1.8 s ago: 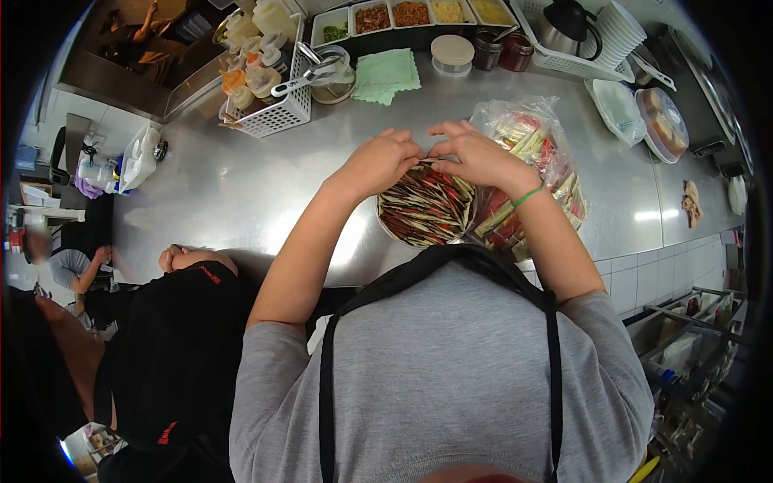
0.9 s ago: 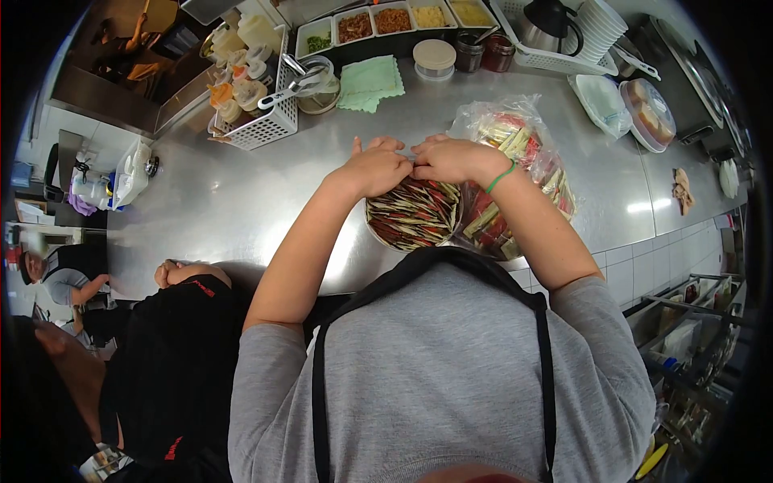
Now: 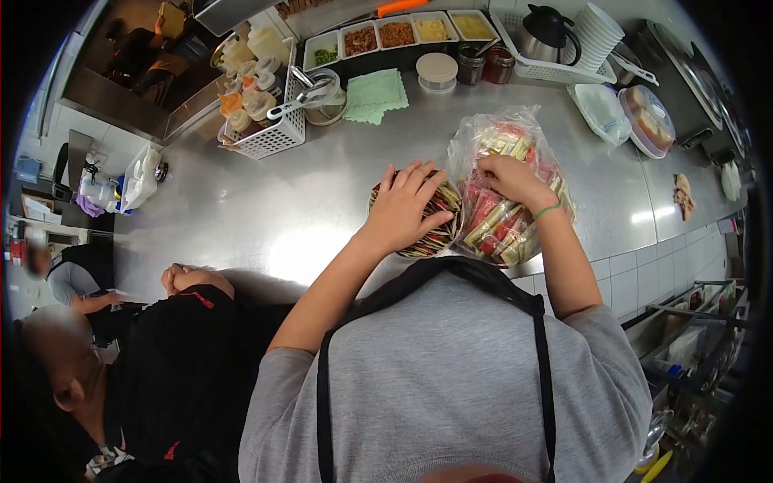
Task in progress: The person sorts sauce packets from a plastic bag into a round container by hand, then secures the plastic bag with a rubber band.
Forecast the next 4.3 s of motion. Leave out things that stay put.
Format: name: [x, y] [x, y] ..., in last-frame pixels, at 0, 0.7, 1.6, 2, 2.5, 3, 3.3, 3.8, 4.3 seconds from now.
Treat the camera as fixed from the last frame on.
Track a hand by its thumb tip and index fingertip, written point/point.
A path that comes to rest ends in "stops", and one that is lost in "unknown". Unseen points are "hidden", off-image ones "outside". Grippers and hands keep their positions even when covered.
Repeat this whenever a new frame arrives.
red sauce packet: hidden hidden [452, 140] [420, 171] [422, 168] [419, 168] [420, 172] stops
left hand: [449, 218]/[442, 170] [421, 252]/[437, 172] [430, 257]/[446, 186] [432, 257]/[442, 188] [413, 163]/[412, 156] [404, 165]/[405, 162] [409, 168]/[409, 165] [408, 171]/[416, 170] [409, 179]/[410, 176]
right hand: [485, 182]/[484, 174] [491, 175]/[495, 163] [478, 128]/[479, 122] [428, 166]/[430, 159] [429, 166]/[429, 159] [431, 169]/[431, 162] [432, 170]/[433, 166] [434, 185]/[431, 174] [429, 199]/[435, 181]

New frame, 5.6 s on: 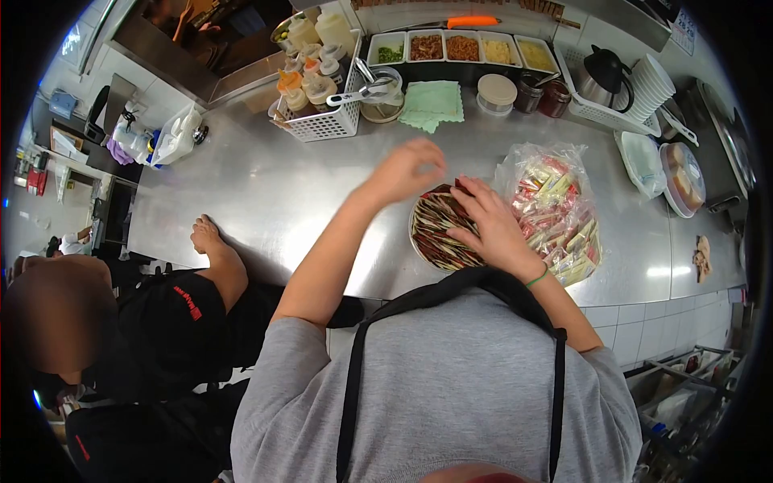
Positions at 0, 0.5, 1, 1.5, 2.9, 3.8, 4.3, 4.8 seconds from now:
red sauce packet: hidden hidden [272, 115] [438, 160] hidden hidden hidden hidden
left hand: [437, 174]/[440, 164] [281, 110]/[282, 96] [262, 111]/[260, 109] [427, 170]/[433, 143] [354, 197]/[340, 179] [352, 197]/[342, 181] stops
right hand: [453, 228]/[460, 188] [456, 227]/[458, 191] [455, 228]/[458, 191] [435, 177]/[441, 154] outside [527, 1]/outside [398, 60]/[395, 57] [384, 42]/[385, 41]

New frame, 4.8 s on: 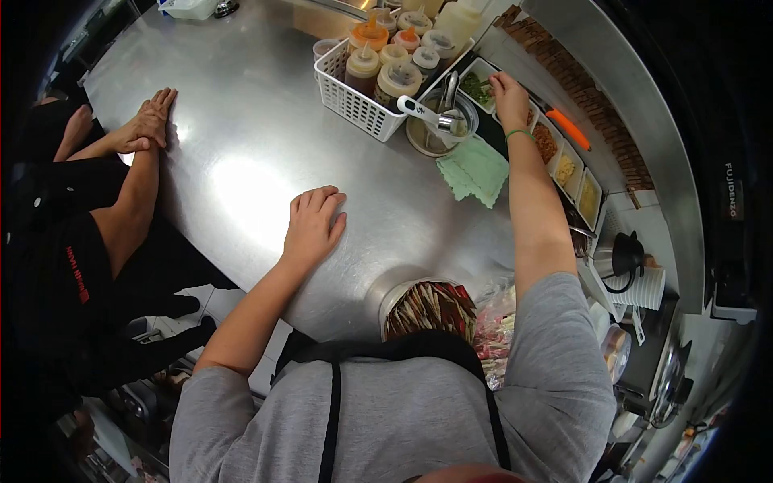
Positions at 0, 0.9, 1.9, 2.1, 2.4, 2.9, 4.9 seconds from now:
right hand: [490, 78]/[490, 77] [532, 71]/[531, 73] [502, 117]/[510, 103] [534, 162]/[541, 149] [561, 137]/[556, 140] [567, 103]/[559, 107] [567, 110]/[560, 120]

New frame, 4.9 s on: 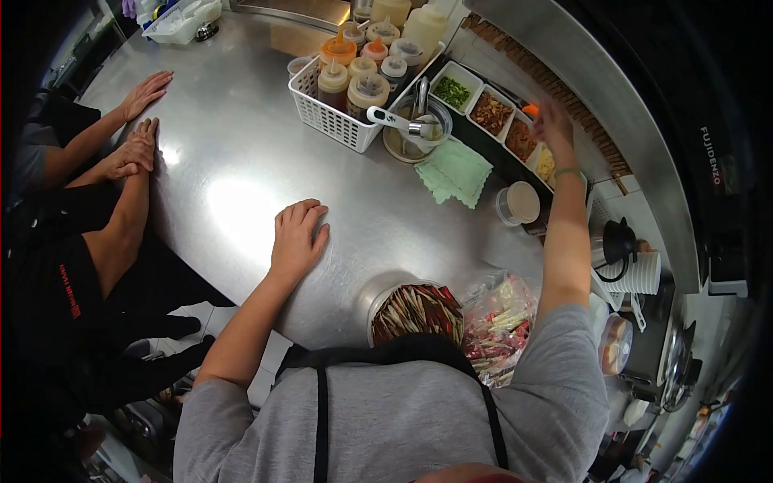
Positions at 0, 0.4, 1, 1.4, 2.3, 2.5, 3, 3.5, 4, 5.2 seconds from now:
round container of sauce packets: [415, 315] [415, 315] [415, 315] [415, 315] [415, 315] [415, 315] [418, 331] [423, 337] [424, 343] [424, 343]
red sauce packet: hidden hidden hidden hidden hidden hidden hidden [538, 324] [458, 305] [448, 291]
right hand: [541, 103]/[535, 114] [524, 163]/[526, 158] [586, 233]/[592, 215] [505, 336]/[509, 327] [469, 324]/[472, 318] [506, 324]/[510, 319] [494, 321]/[498, 317] [561, 339]/[560, 334] [471, 307]/[477, 302] [451, 300]/[457, 295]

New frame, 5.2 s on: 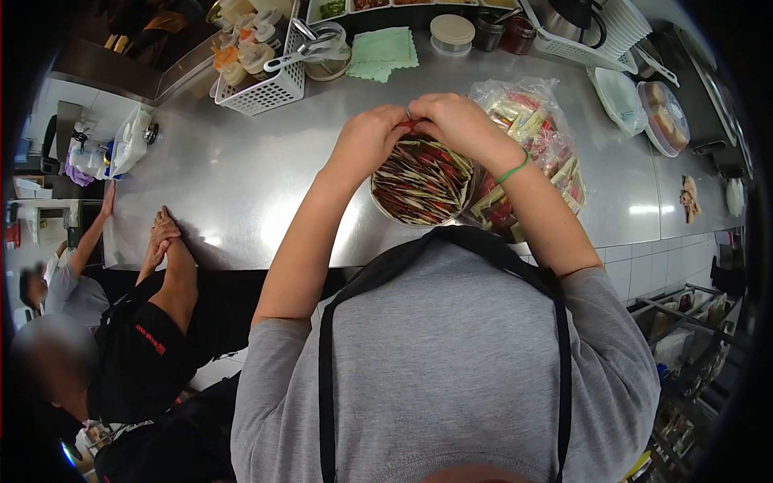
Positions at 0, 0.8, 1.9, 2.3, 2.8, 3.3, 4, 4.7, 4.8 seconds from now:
red sauce packet: [411, 124] [413, 126] [417, 134] [417, 136] [417, 136] [417, 136] [419, 138] [413, 132] [413, 133]
left hand: [405, 129]/[403, 125] [406, 127]/[406, 123] [404, 136]/[406, 132] [406, 140]/[406, 136] [405, 141]/[403, 141] [406, 141]/[403, 142] [402, 144]/[404, 143] [401, 132]/[400, 129] [402, 132]/[400, 129]
right hand: [418, 128]/[420, 121] [421, 128]/[418, 121] [430, 144]/[424, 131] [425, 149]/[424, 133] [419, 151]/[426, 136] [414, 157]/[431, 142] [419, 152]/[424, 135] [425, 127]/[427, 124] [425, 128]/[427, 125]

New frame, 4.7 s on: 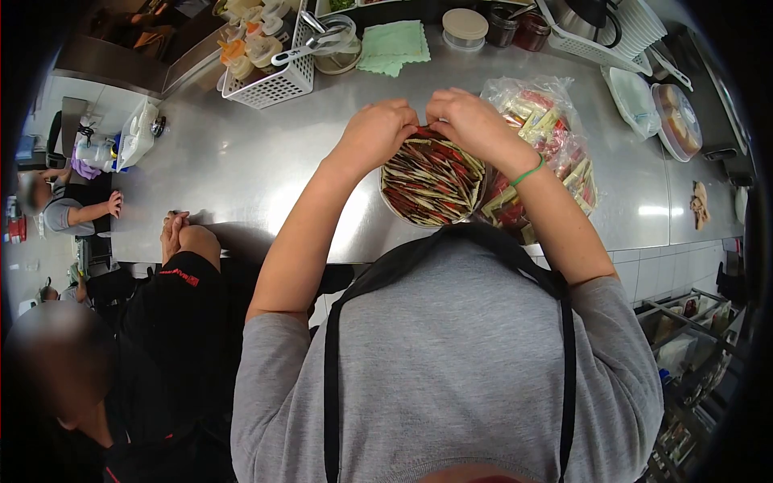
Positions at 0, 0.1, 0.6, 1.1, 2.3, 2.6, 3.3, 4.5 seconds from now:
round container of sauce packets: [434, 179] [434, 179] [434, 179] [434, 179] [423, 159] [385, 132] stops
clear plastic bag of sauce packets: [539, 155] [539, 155] [539, 155] [539, 155] [539, 155] [527, 171] [708, 292] [623, 225]
left hand: [412, 129]/[410, 126] [413, 129]/[411, 126] [414, 135]/[416, 131] [415, 141]/[417, 134] [445, 203]/[478, 178] [394, 175]/[428, 152] [517, 209]/[483, 64] [590, 128]/[592, 183]
right hand: [436, 125]/[438, 121] [436, 126]/[438, 123] [436, 140]/[436, 132] [435, 151]/[437, 135] [533, 98]/[543, 61] [533, 112]/[534, 91] [626, 61]/[628, 63] [580, 91]/[577, 97]

